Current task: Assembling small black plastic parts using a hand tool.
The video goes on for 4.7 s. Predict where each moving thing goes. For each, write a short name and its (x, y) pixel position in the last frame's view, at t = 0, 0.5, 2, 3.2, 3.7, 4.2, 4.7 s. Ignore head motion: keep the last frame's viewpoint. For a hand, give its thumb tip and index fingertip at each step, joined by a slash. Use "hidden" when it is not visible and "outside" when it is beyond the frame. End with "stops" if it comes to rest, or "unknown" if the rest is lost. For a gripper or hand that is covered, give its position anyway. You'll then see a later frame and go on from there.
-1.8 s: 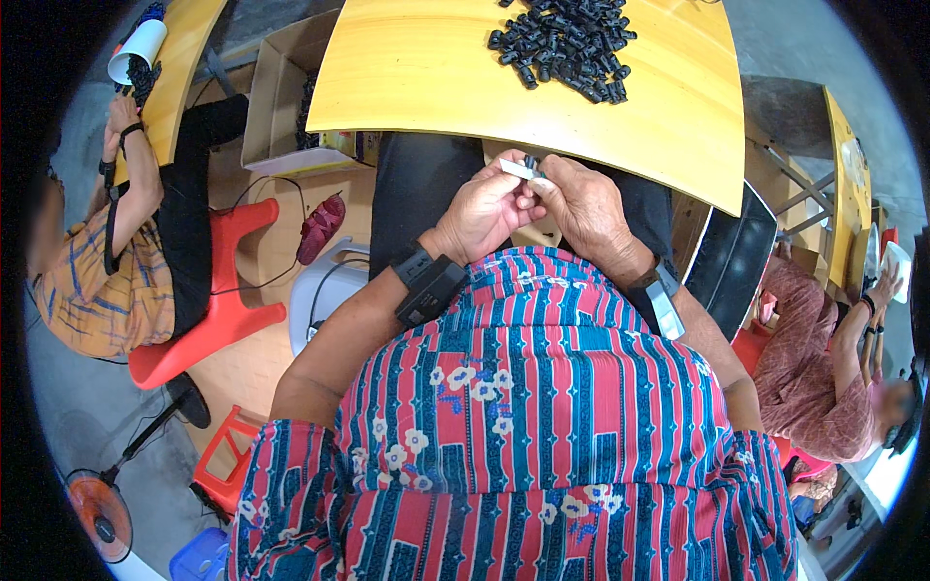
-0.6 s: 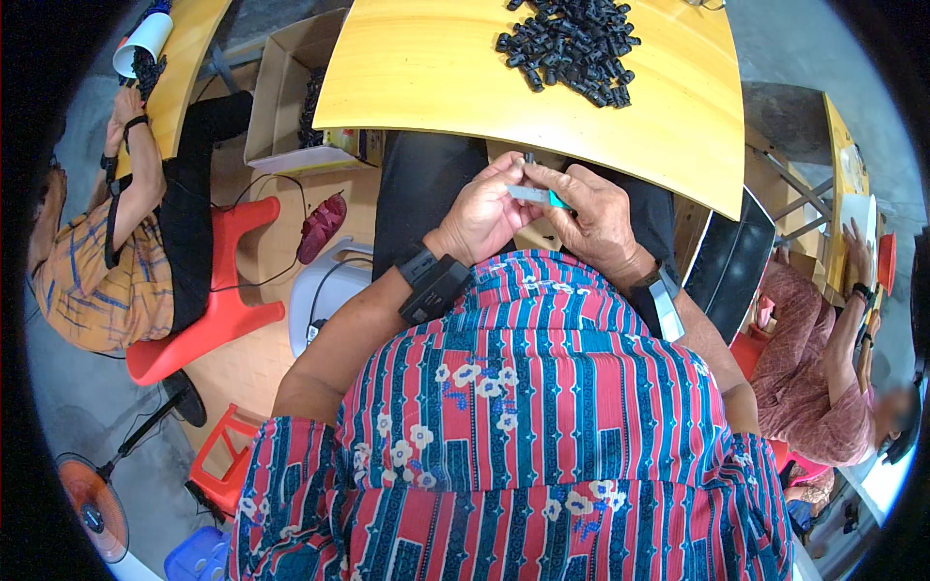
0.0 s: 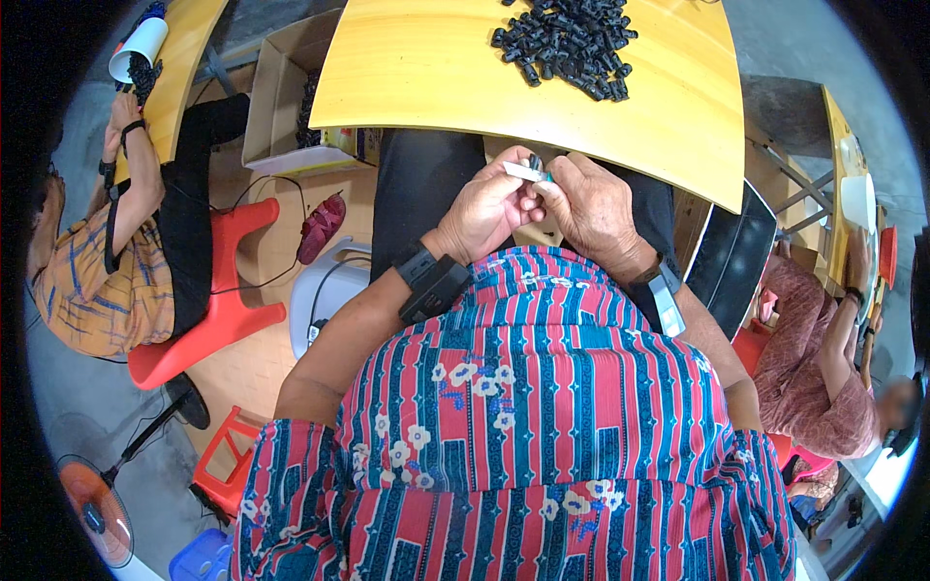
teal-handled utility knife: (539, 176) (536, 176) (548, 190) (609, 104) (571, 134) (565, 143) (568, 143)
small black plastic part: hidden hidden hidden (591, 101) (556, 136) (537, 155) (529, 158)
right hand: (540, 185)/(555, 181) (538, 186)/(554, 186) (548, 198)/(539, 164) (595, 110)/(604, 99) (566, 144)/(573, 127) (537, 167)/(544, 152) (535, 172)/(534, 149)

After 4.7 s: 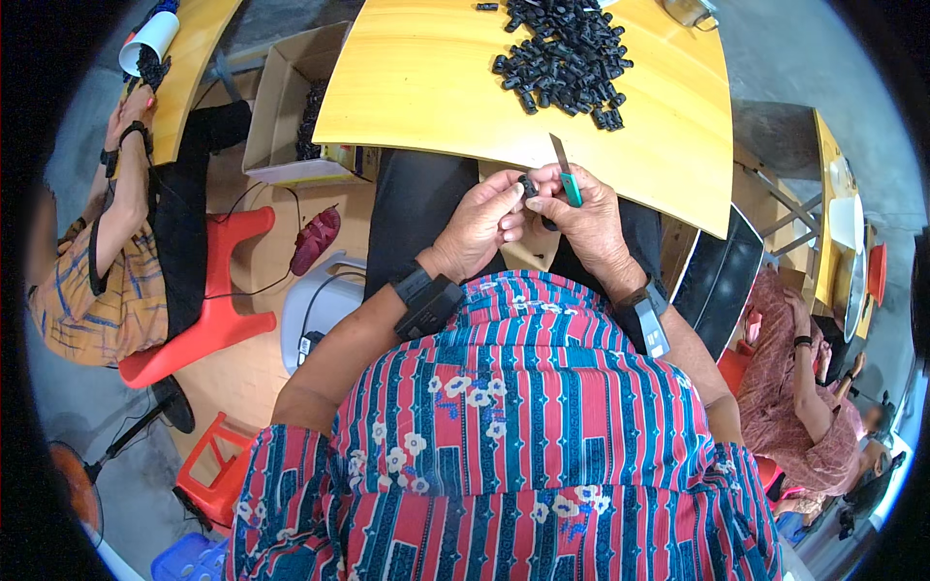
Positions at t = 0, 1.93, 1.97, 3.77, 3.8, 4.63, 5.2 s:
teal-handled utility knife: (567, 174) (527, 204) (527, 204) (524, 202) (524, 202) (528, 218) (530, 235)
small black plastic part: (527, 187) (523, 194) (523, 194) (522, 195) (521, 196) (508, 187) (510, 189)
left hand: (519, 185)/(534, 184) (518, 190)/(524, 202) (518, 190)/(524, 202) (519, 192)/(522, 208) (518, 192)/(523, 208) (499, 179)/(519, 182) (496, 174)/(516, 187)
right hand: (532, 202)/(532, 178) (523, 218)/(544, 212) (524, 218)/(544, 211) (527, 217)/(542, 212) (526, 217)/(541, 212) (523, 229)/(522, 189) (521, 239)/(518, 207)

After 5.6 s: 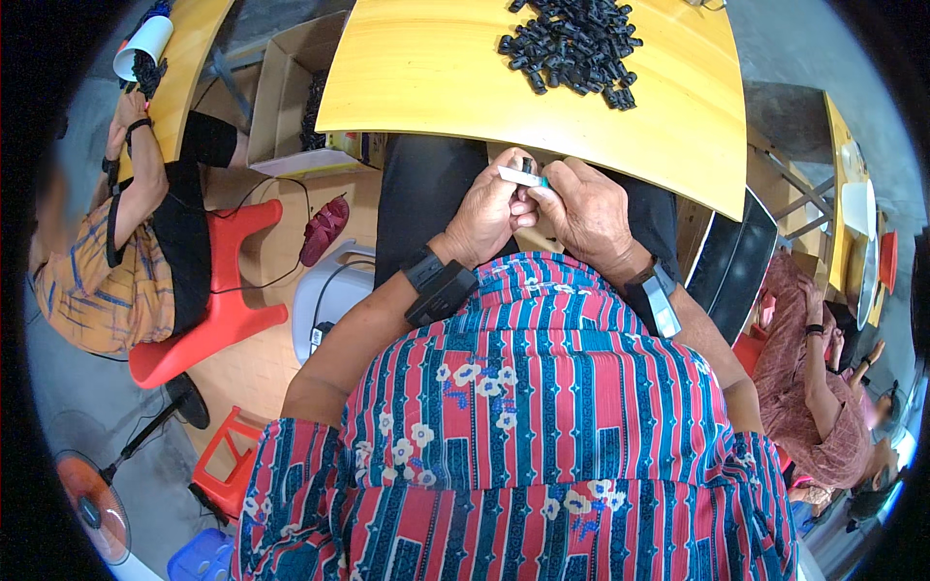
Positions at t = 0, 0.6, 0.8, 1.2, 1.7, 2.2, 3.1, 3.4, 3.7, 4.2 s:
teal-handled utility knife: (536, 180) (534, 181) (533, 176) (550, 179) (632, 111) (642, 105) (648, 122) (582, 154) (578, 158) (569, 159)
small black plastic part: (526, 167) (529, 169) (529, 166) (530, 183) (530, 190) (527, 194) hidden hidden hidden hidden
small black plastic part: hidden hidden hidden hidden hidden (626, 101) (618, 125) (554, 164) (542, 167) (545, 173)
left hand: (516, 157)/(531, 177) (522, 165)/(532, 179) (523, 165)/(532, 177) (521, 173)/(539, 178) (531, 171)/(540, 180) (533, 176)/(538, 183) (536, 173)/(549, 177) (540, 169)/(552, 165) (533, 168)/(542, 167) (537, 171)/(556, 162)
right hand: (536, 192)/(554, 187) (534, 208)/(550, 191) (533, 202)/(551, 188) (536, 195)/(540, 161) (626, 121)/(629, 101) (639, 111)/(640, 106) (623, 138)/(628, 133) (561, 176)/(571, 164) (546, 183)/(556, 165) (539, 191)/(542, 161)

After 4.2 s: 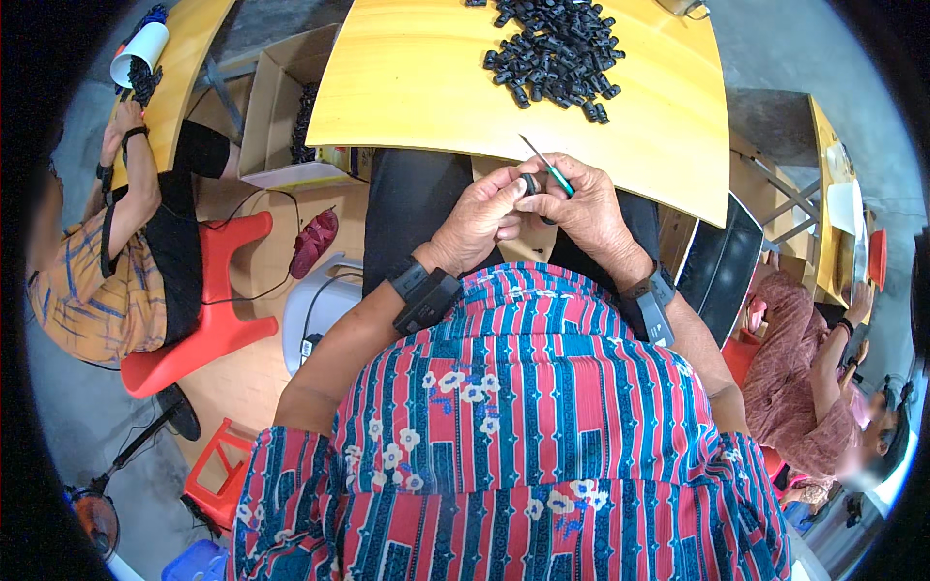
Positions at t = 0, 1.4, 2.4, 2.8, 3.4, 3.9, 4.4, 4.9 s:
teal-handled utility knife: (552, 170) (553, 171) (526, 180) (523, 185) (519, 185) (521, 176) (518, 193) (517, 192)
small black plastic part: (529, 184) (526, 184) (512, 167) (513, 172) (516, 175) stops
left hand: (521, 182)/(539, 173) (512, 176)/(531, 186) (505, 164)/(513, 177) (508, 168)/(511, 184) (511, 173)/(516, 185) stops
right hand: (522, 202)/(526, 173) (526, 202)/(527, 175) (529, 188)/(539, 185) (521, 196)/(537, 189) stops

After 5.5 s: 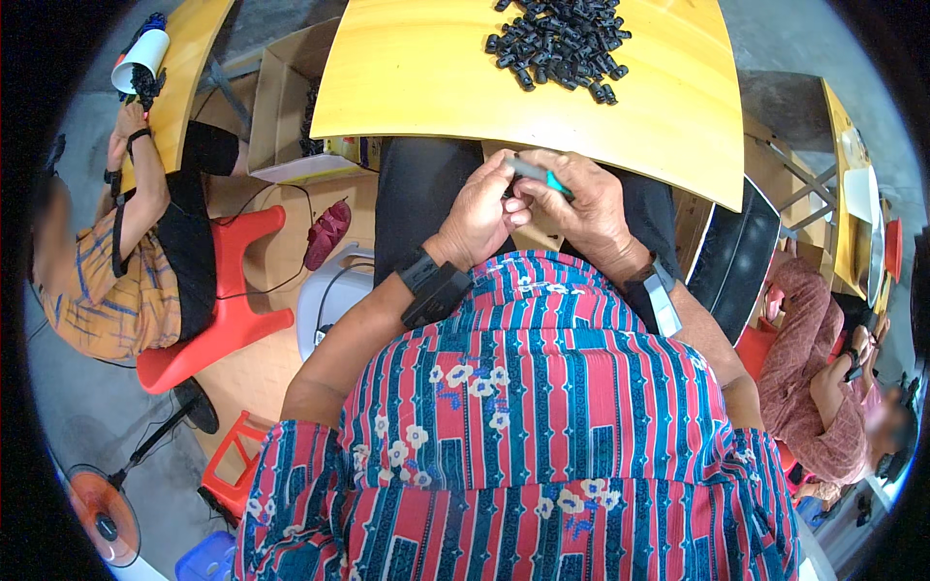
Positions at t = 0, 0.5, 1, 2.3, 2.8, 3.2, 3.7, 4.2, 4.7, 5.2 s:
teal-handled utility knife: (546, 177) (545, 189) (588, 154) (577, 159) (572, 162) (576, 171) (564, 187) (567, 173) (572, 162) (559, 160)
small black plastic part: (609, 94) (609, 94) (609, 94) (546, 173) (542, 175) (539, 171) (531, 170) (548, 176) (541, 169) (530, 166)
left hand: (508, 157)/(525, 168) (511, 151)/(527, 166) (513, 164)/(529, 173) (532, 172)/(555, 180) (531, 175)/(546, 179) (527, 171)/(543, 175) (526, 174)/(530, 171) (535, 175)/(542, 174) (530, 172)/(546, 173) (522, 163)/(534, 164)
right hand: (534, 186)/(531, 161) (538, 207)/(537, 168) (565, 159)/(573, 139) (550, 190)/(543, 161) (547, 194)/(539, 163) (544, 193)/(544, 159) (553, 186)/(547, 161) (547, 191)/(546, 156) (542, 192)/(536, 155) (556, 178)/(553, 161)

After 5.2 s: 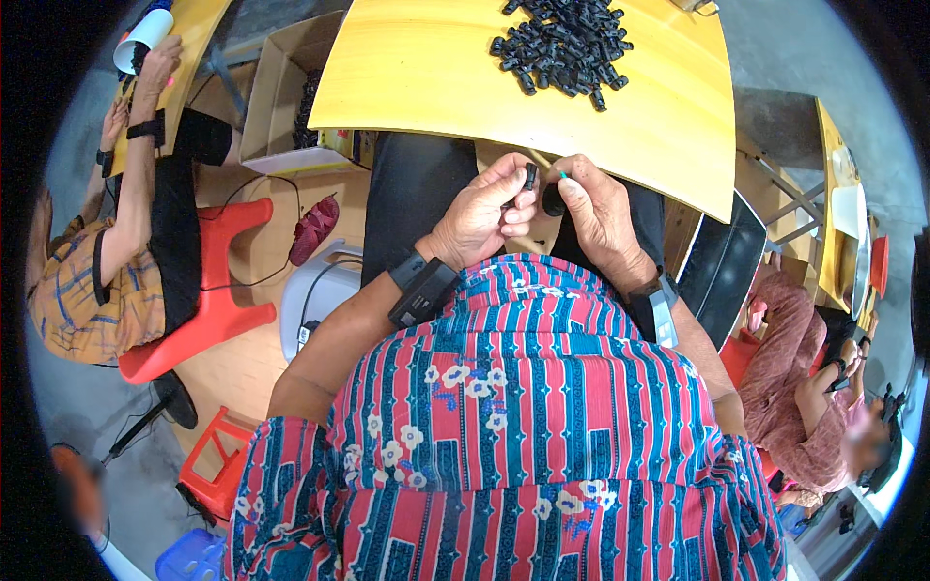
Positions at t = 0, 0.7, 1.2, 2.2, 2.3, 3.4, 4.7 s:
teal-handled utility knife: (558, 171) (535, 183) (531, 182) (540, 206) (541, 207) (529, 191) (564, 187)
right hand: (555, 190)/(552, 173) (537, 195)/(552, 191) (533, 192)/(549, 193) (529, 217)/(531, 179) (530, 218)/(531, 181) (532, 202)/(550, 201) (544, 195)/(545, 167)

